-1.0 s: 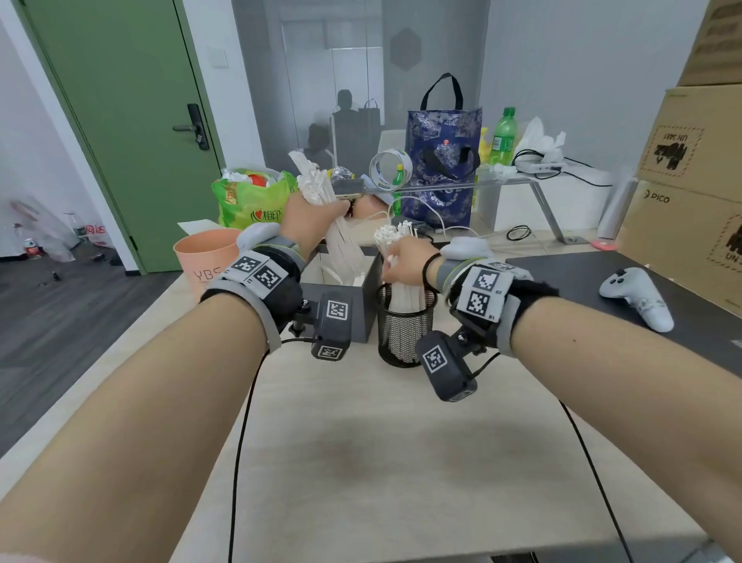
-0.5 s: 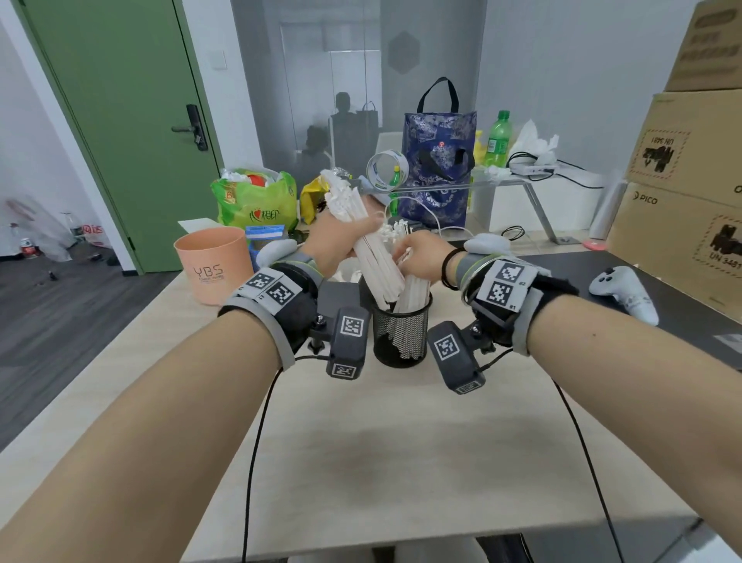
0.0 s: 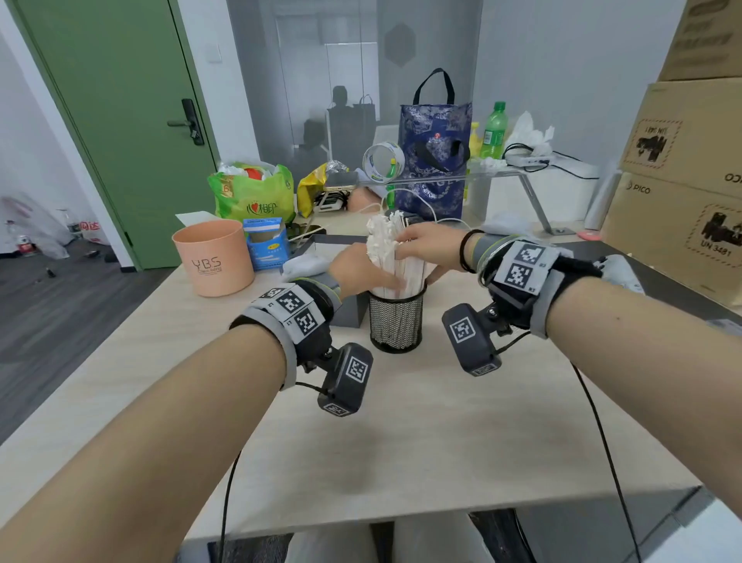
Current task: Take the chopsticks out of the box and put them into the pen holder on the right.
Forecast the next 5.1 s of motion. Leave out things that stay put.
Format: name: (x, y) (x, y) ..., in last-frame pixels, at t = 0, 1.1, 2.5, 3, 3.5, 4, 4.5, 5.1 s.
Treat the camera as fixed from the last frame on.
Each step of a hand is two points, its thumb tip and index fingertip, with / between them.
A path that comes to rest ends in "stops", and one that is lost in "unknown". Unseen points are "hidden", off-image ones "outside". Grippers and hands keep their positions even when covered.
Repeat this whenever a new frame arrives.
bundle of white wrapped chopsticks: (385, 273) (388, 288) hidden hidden hidden hidden hidden hidden
bundle of white wrapped chopsticks: hidden (334, 264) (354, 247) (344, 245) (346, 241) (340, 199) (373, 212) (402, 266)
left hand: (403, 279)/(388, 254) (340, 213)/(342, 223) (359, 270)/(353, 276) (362, 250)/(344, 257) (356, 260)/(339, 264) (345, 191)/(337, 198) (382, 202)/(380, 200) (412, 272)/(401, 267)
right hand: (395, 256)/(394, 252) (381, 270)/(391, 242) (392, 267)/(387, 236) (371, 275)/(377, 240) (395, 257)/(402, 244) (404, 253)/(414, 236) (411, 249)/(408, 240) (408, 243)/(406, 242)

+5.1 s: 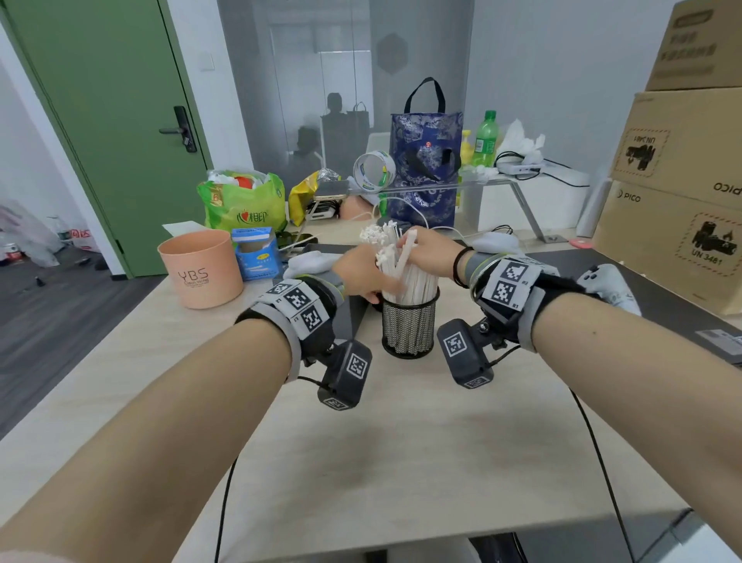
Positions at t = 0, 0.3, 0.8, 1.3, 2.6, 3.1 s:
dark gray open box: (342, 300) (342, 300) (323, 300) (297, 292) (294, 281) (294, 281)
black mesh pen holder: (409, 324) (409, 324) (409, 324) (409, 324) (373, 314) (361, 288)
black mesh pen holder: (378, 286) (378, 286) (378, 286) (378, 286) (404, 288) (424, 282)
left hand: (403, 285)/(391, 279) (403, 285)/(389, 260) (363, 293)/(353, 262) (314, 287)/(310, 285) (362, 296)/(356, 295) (354, 274)/(344, 277)
right hand: (398, 254)/(397, 252) (390, 214)/(381, 211) (365, 279)/(370, 260) (433, 319)/(416, 278) (400, 276)/(419, 278) (423, 272)/(447, 268)

